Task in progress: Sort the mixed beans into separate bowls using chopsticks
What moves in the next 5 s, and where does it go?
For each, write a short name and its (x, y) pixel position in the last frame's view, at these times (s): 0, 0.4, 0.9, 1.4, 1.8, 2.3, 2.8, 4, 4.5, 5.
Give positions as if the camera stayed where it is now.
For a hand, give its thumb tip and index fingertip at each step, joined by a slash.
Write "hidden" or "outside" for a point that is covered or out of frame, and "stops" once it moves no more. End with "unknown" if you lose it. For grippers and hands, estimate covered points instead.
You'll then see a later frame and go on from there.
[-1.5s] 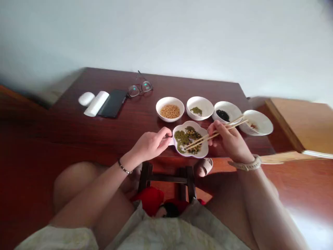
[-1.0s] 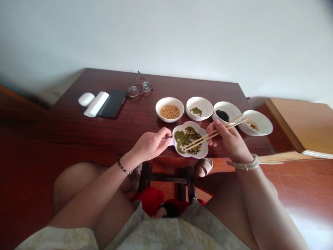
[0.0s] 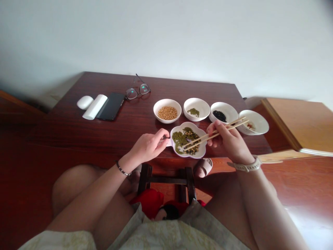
flower-shaped handled dish of mixed beans: (188, 140) (188, 140) (188, 140) (187, 140) (188, 140) (188, 140) (187, 140) (188, 142) (190, 140) (193, 145)
pair of wooden chopsticks: (216, 133) (213, 133) (210, 133) (212, 133) (210, 133) (208, 134) (211, 133) (218, 113) (244, 126) (254, 132)
right hand: (216, 120)/(210, 134) (213, 120)/(207, 134) (208, 121)/(203, 135) (211, 119)/(207, 134) (209, 120)/(205, 134) (207, 121)/(203, 135) (212, 118)/(206, 133) (227, 97)/(214, 111) (258, 111)/(243, 123) (269, 116)/(250, 129)

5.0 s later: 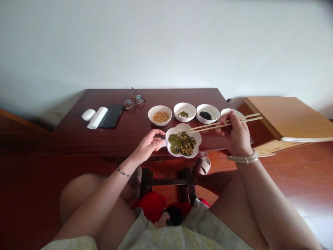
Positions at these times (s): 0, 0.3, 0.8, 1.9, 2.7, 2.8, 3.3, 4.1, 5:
flower-shaped handled dish of mixed beans: (183, 141) (182, 141) (184, 144) (184, 148) (183, 145) (183, 145) (182, 144) (180, 140) (180, 140)
pair of wooden chopsticks: (226, 124) (228, 124) (224, 124) (219, 126) (218, 126) (218, 126) (218, 126) (207, 133) (200, 134)
right hand: (231, 110)/(224, 122) (234, 110)/(225, 123) (229, 111)/(221, 123) (221, 113)/(215, 126) (220, 113)/(214, 126) (220, 113)/(214, 125) (220, 113)/(214, 126) (207, 120)/(203, 132) (198, 122)/(197, 133)

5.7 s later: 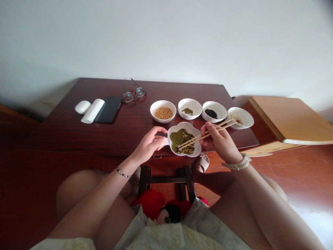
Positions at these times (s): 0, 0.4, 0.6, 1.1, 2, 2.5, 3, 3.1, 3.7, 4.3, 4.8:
flower-shaped handled dish of mixed beans: (185, 140) (184, 140) (185, 139) (193, 138) (206, 132) stops
pair of wooden chopsticks: (207, 134) (209, 133) (211, 132) (238, 118) (239, 119) (228, 126) (230, 126) (229, 127) (229, 126) (256, 113) (253, 113)
left hand: (166, 139)/(167, 134) (166, 139)/(167, 134) (166, 139)/(167, 135) (173, 138)/(174, 134) (189, 131)/(188, 128) stops
right hand: (206, 122)/(202, 134) (210, 121)/(206, 133) (214, 118)/(209, 131) (246, 104)/(241, 115) (243, 105)/(235, 118) (229, 114)/(223, 127) (231, 113)/(224, 126) (231, 113)/(225, 126) (230, 114)/(223, 127) (267, 100)/(254, 111) (263, 99)/(250, 111)

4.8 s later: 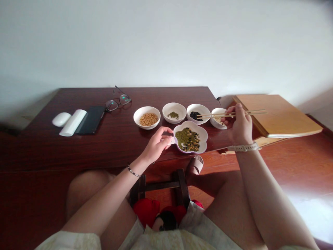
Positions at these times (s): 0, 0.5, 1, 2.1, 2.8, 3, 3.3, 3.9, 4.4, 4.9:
pair of wooden chopsticks: (232, 115) (213, 128) (210, 130) (211, 129) (223, 120) (233, 115) (236, 115) (212, 128) stops
right hand: (239, 101)/(229, 113) (211, 116)/(209, 129) (208, 117)/(206, 130) (210, 117)/(207, 129) (228, 105)/(223, 118) (241, 103)/(231, 114) (245, 102)/(232, 113) (210, 116)/(208, 127) stops

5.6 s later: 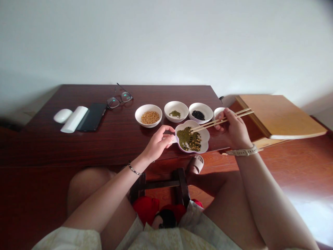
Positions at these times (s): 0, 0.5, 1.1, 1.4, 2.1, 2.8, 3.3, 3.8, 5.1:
pair of wooden chopsticks: (222, 121) (240, 115) (227, 120) (215, 127) (213, 128) (212, 129) (211, 129) (210, 130) (228, 118)
right hand: (225, 107)/(222, 118) (251, 103)/(241, 113) (231, 106)/(224, 119) (213, 114)/(210, 127) (212, 116)/(209, 128) (210, 117)/(208, 129) (208, 117)/(206, 130) (207, 117)/(206, 130) (233, 104)/(227, 115)

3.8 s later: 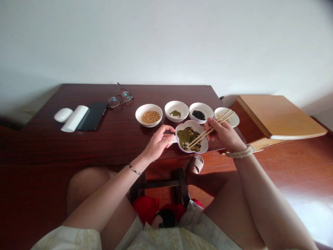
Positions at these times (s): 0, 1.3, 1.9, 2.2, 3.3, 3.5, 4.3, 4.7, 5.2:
pair of wooden chopsticks: (210, 130) (228, 118) (209, 128) (209, 128) (209, 129) (211, 128) (237, 114) (224, 117) (209, 126)
right hand: (208, 117)/(206, 130) (234, 104)/(228, 115) (207, 116)/(205, 129) (207, 116)/(205, 129) (207, 116)/(205, 129) (210, 114)/(208, 127) (247, 102)/(239, 112) (230, 104)/(225, 116) (208, 114)/(205, 128)

